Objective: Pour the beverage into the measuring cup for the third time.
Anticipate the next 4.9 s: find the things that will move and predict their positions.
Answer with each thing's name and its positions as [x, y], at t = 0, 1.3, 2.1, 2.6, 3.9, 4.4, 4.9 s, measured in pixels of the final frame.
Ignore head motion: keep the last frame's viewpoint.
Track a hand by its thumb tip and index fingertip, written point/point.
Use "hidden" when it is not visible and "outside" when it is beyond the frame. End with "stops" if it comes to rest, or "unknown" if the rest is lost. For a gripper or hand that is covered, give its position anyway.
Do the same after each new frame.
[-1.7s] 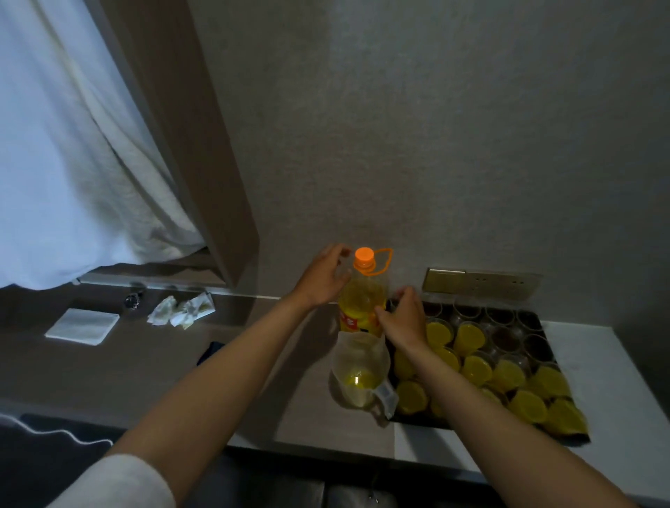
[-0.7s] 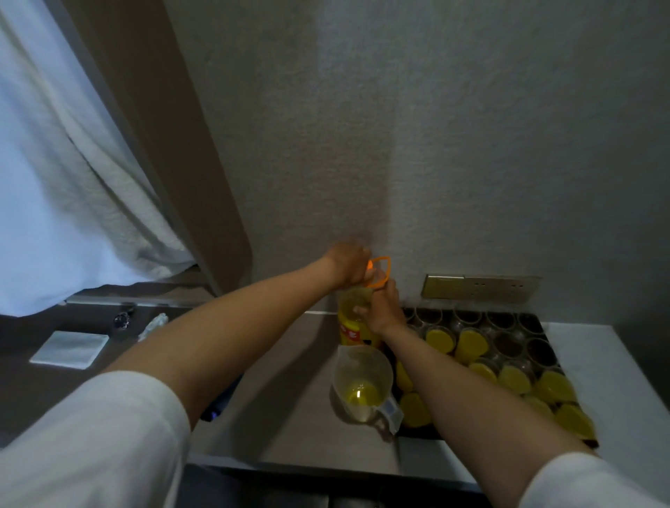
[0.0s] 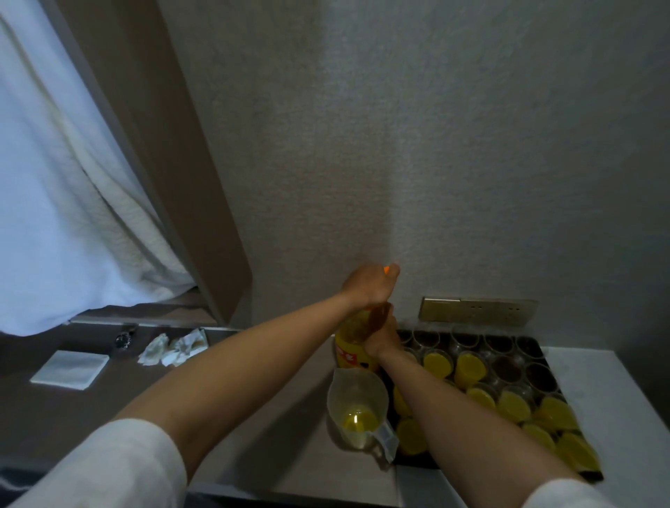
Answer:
orange juice bottle with yellow label: [359, 337] [380, 296] [462, 343] [516, 372] [497, 373] [493, 372] [489, 371]
orange bottle cap: [386, 270] [392, 148] [419, 187] [420, 263] [385, 325] [378, 325] [374, 328]
left hand: [393, 262]/[383, 293] [382, 136]/[390, 157] [410, 183]/[422, 199] [418, 274]/[430, 285] [381, 322]/[392, 342] [375, 325]/[385, 343] [371, 331]/[377, 340]
right hand: [355, 325]/[377, 304] [347, 305]/[413, 248] [430, 366]/[457, 286] [483, 403]/[489, 312] [498, 415]/[469, 328] [497, 413]/[464, 327] [498, 414]/[459, 327]

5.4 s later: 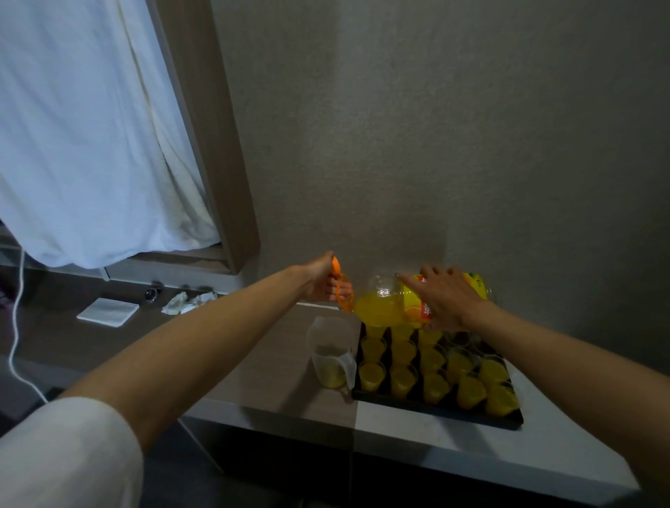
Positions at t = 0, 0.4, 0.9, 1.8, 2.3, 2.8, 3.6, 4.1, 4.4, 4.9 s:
left hand: [336, 272]/[338, 272] [336, 273]/[340, 275] [336, 275]/[339, 280] [338, 277]/[344, 286] [337, 276]/[343, 286] [337, 273]/[340, 286] [337, 272]/[344, 283] [337, 275]/[344, 287] stops

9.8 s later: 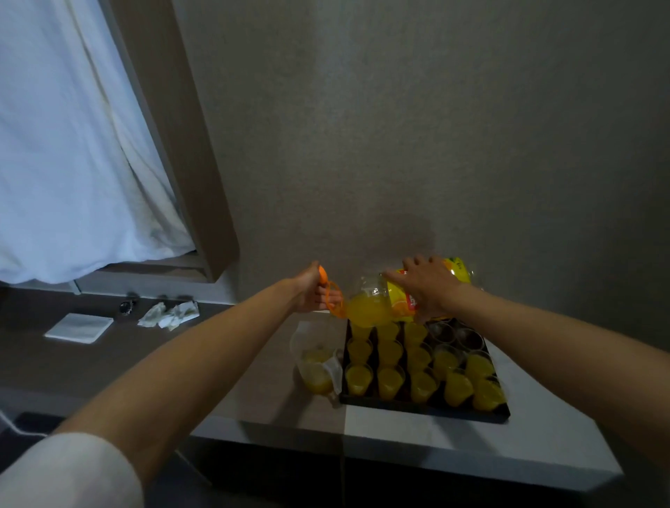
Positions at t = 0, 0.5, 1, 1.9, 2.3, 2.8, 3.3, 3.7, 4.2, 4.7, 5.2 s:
right hand: [417, 326]/[385, 269] [418, 324]/[384, 268] [418, 324]/[383, 267] [418, 322]/[383, 267] [418, 321]/[382, 268] [417, 322]/[380, 268] [417, 321]/[380, 267] [415, 320]/[378, 268] [412, 319]/[376, 266] stops

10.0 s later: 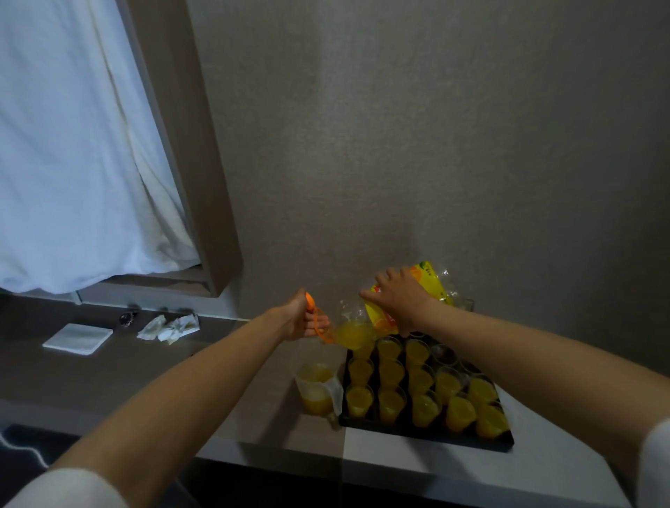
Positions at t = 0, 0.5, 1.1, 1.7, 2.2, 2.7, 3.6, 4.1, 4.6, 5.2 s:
orange juice bottle with yellow label: [389, 307] [388, 305] [385, 302] [383, 300] [380, 301] [379, 299] [374, 298] [370, 297] [367, 292] [364, 291]
orange bottle cap: [310, 301] [308, 301] [306, 300] [303, 299] [302, 302] [301, 303] [296, 308] [292, 309] [293, 311] [294, 315]
left hand: [310, 304]/[321, 314] [310, 310]/[317, 315] [307, 307]/[316, 314] [306, 306]/[313, 313] [300, 301]/[310, 314] [300, 305]/[311, 316] [294, 308]/[308, 320] [294, 312]/[304, 322] [294, 312]/[304, 323] [297, 323]/[304, 325]
right hand: [407, 336]/[363, 286] [405, 332]/[359, 285] [402, 327]/[357, 283] [399, 323]/[354, 283] [395, 323]/[351, 284] [394, 318]/[349, 283] [370, 300]/[342, 282] [365, 299]/[336, 282] [357, 293]/[333, 281] [346, 295]/[325, 284]

